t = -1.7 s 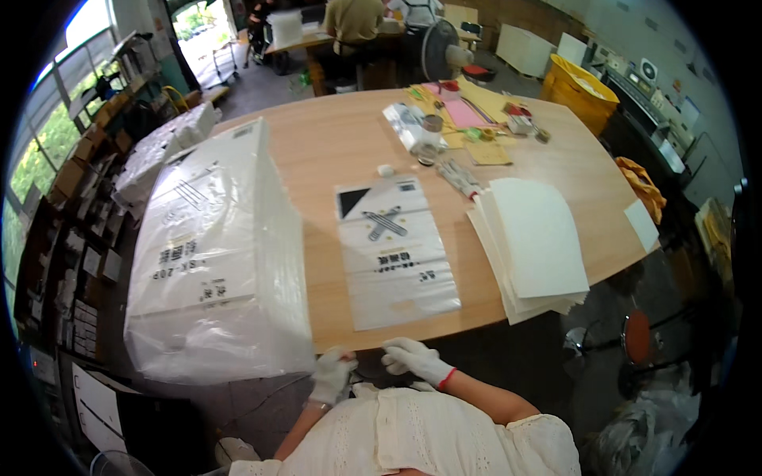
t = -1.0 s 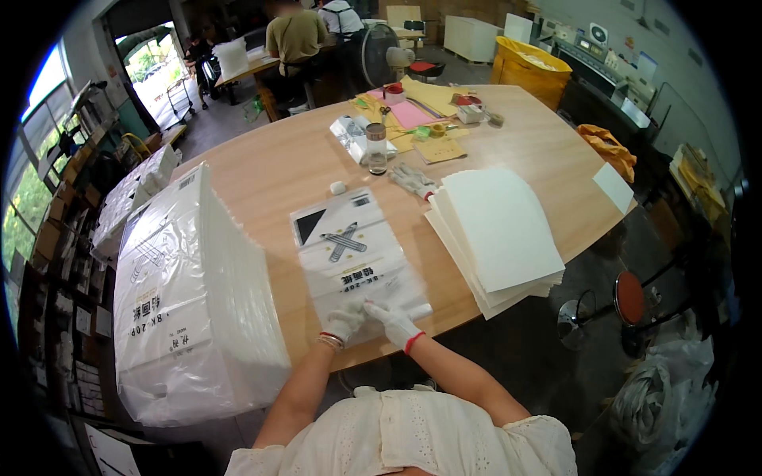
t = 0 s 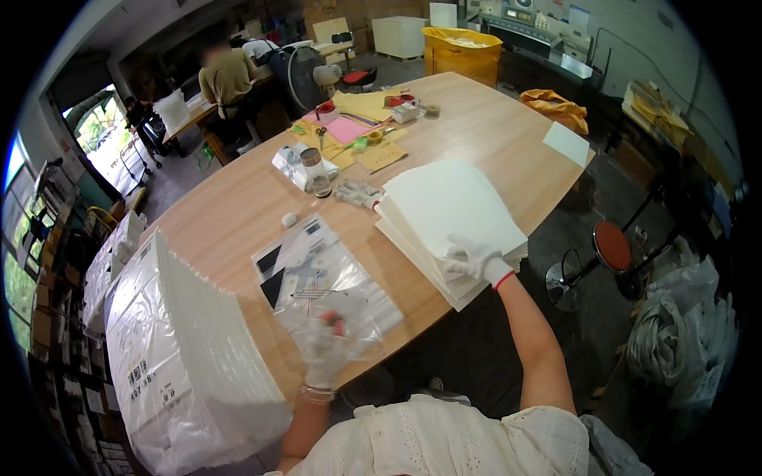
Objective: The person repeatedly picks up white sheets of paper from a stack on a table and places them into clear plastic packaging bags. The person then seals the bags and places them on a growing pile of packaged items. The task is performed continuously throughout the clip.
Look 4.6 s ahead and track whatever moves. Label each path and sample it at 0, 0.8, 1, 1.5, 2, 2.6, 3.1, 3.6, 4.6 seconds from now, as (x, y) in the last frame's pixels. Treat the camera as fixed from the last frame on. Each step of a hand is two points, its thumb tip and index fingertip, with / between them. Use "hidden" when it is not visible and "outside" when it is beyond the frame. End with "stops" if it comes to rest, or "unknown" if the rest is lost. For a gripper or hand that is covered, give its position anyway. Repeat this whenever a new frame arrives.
clear printed plastic bag: (330, 302) (322, 302) (320, 300) (318, 288) (334, 292) (364, 345) (346, 317) (158, 336) (152, 342)
bundle of white paper sheets: (456, 214) (428, 282) (434, 293) (368, 329) (359, 338) (365, 347) (343, 313) (155, 330) (149, 336)
left hand: (342, 328)/(338, 314) (411, 372)/(403, 346) (335, 324)/(322, 307) (380, 326)/(377, 311) (313, 338)/(299, 329) (358, 419)/(362, 412) (349, 393)/(352, 391) (191, 427)/(189, 432) (127, 382)/(124, 374)
right hand: (451, 269)/(453, 242) (421, 331)/(425, 318) (439, 342)/(438, 328) (403, 309)/(405, 294) (395, 303)/(396, 280) (428, 400)/(421, 390) (447, 337)/(445, 338) (278, 341)/(270, 341) (178, 282)/(175, 286)

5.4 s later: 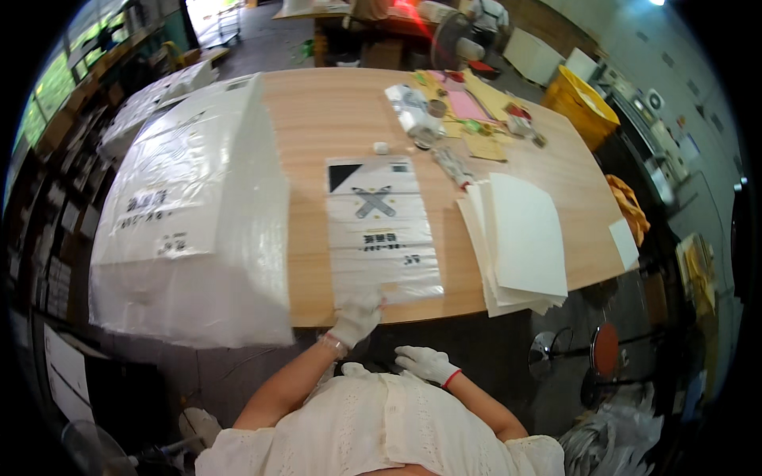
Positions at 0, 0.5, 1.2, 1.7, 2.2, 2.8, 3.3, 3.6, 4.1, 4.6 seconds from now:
clear printed plastic bag: (381, 226) (385, 227) (386, 227) (390, 238) (390, 238) (389, 228) (390, 228) (394, 235) (393, 291) (386, 287)
bundle of white paper sheets: (529, 232) (529, 232) (529, 232) (536, 237) (472, 296) (432, 301) (402, 288) (391, 292) (395, 298) (388, 277)
left hand: (377, 309)/(376, 304) (385, 263)/(381, 262) (389, 238)/(388, 218) (456, 309)/(459, 303) (425, 338)/(434, 309) (410, 242)/(415, 233) (383, 268)/(387, 256) (345, 263)/(346, 257) (356, 356)/(350, 351) (349, 340)/(350, 338)
right hand: (400, 360)/(401, 351) (398, 281)/(390, 276) (398, 289)/(398, 274) (514, 267)/(515, 265) (475, 321)/(463, 312) (455, 343)/(455, 332) (442, 262)/(447, 252) (434, 282)/(435, 269) (436, 350)/(438, 331) (442, 336)/(438, 329)

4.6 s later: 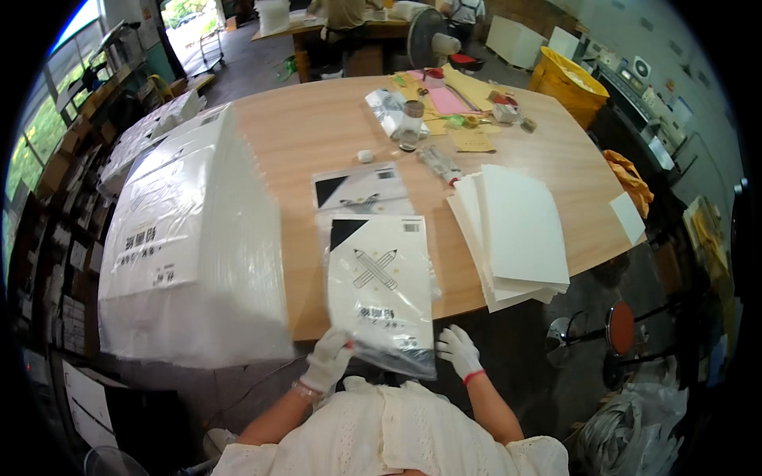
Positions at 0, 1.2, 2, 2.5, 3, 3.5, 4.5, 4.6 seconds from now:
clear printed plastic bag: (380, 294) (161, 204) stops
bundle of white paper sheets: (380, 284) (164, 200) stops
clear printed plastic bag: (367, 228) (373, 234) (377, 234) (393, 242) (376, 247) (380, 240) (390, 293) (392, 307)
bundle of white paper sheets: (524, 223) (524, 223) (524, 223) (530, 229) (476, 297) (423, 307) (390, 302) (392, 309)
left hand: (347, 349)/(348, 346) (382, 287)/(374, 285) (380, 232)/(379, 215) (415, 286)/(419, 273) (427, 335)/(433, 308) (393, 265)/(388, 249) (343, 340)/(341, 331) (347, 362)/(346, 356)
right hand: (444, 336)/(441, 330) (422, 337)/(418, 334) (379, 280)/(381, 272) (517, 257)/(522, 248) (502, 322)/(490, 316) (452, 341)/(449, 332) (440, 332)/(441, 315) (439, 359)/(438, 339)

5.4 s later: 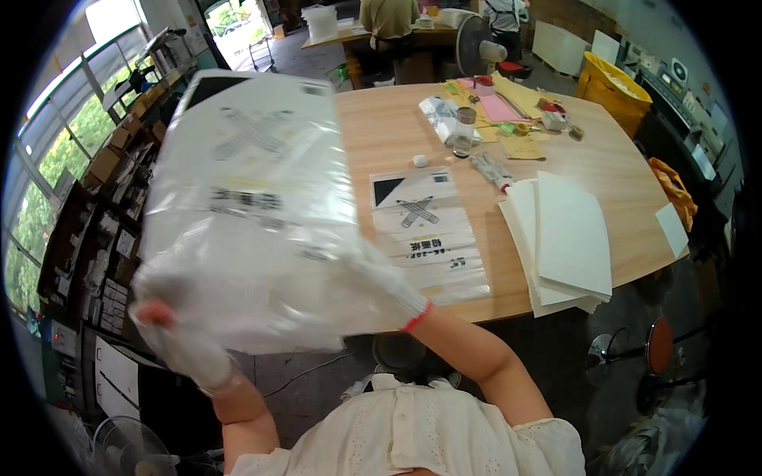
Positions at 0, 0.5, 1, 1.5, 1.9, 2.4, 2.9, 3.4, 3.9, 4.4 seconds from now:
clear printed plastic bag: (250, 194) (219, 192) stops
bundle of white paper sheets: (251, 184) (222, 188) stops
clear printed plastic bag: (426, 233) (426, 233) (426, 231) (430, 227) (433, 241) (432, 248) (432, 248) (444, 250) (434, 251) (431, 300)
bundle of white paper sheets: (574, 231) (574, 231) (574, 231) (574, 231) (574, 231) (569, 257) (527, 287) (467, 301) (437, 300) (431, 306)
left hand: (164, 321)/(167, 296) (342, 341)/(344, 341) (429, 283)/(423, 285) (424, 229)/(424, 226) (427, 250)/(424, 227) (500, 302)/(508, 302) (484, 364)/(494, 323) (488, 312)/(493, 293) (390, 284)/(384, 274) (389, 373)/(384, 370)
right hand: (342, 258)/(329, 258) (398, 334)/(393, 330) (454, 318)/(447, 316) (424, 267)/(429, 251) (484, 286)/(482, 277) (539, 287)/(540, 282) (504, 324)/(508, 315) (477, 314)/(481, 294) (482, 281)/(487, 282) (478, 374)/(482, 367)

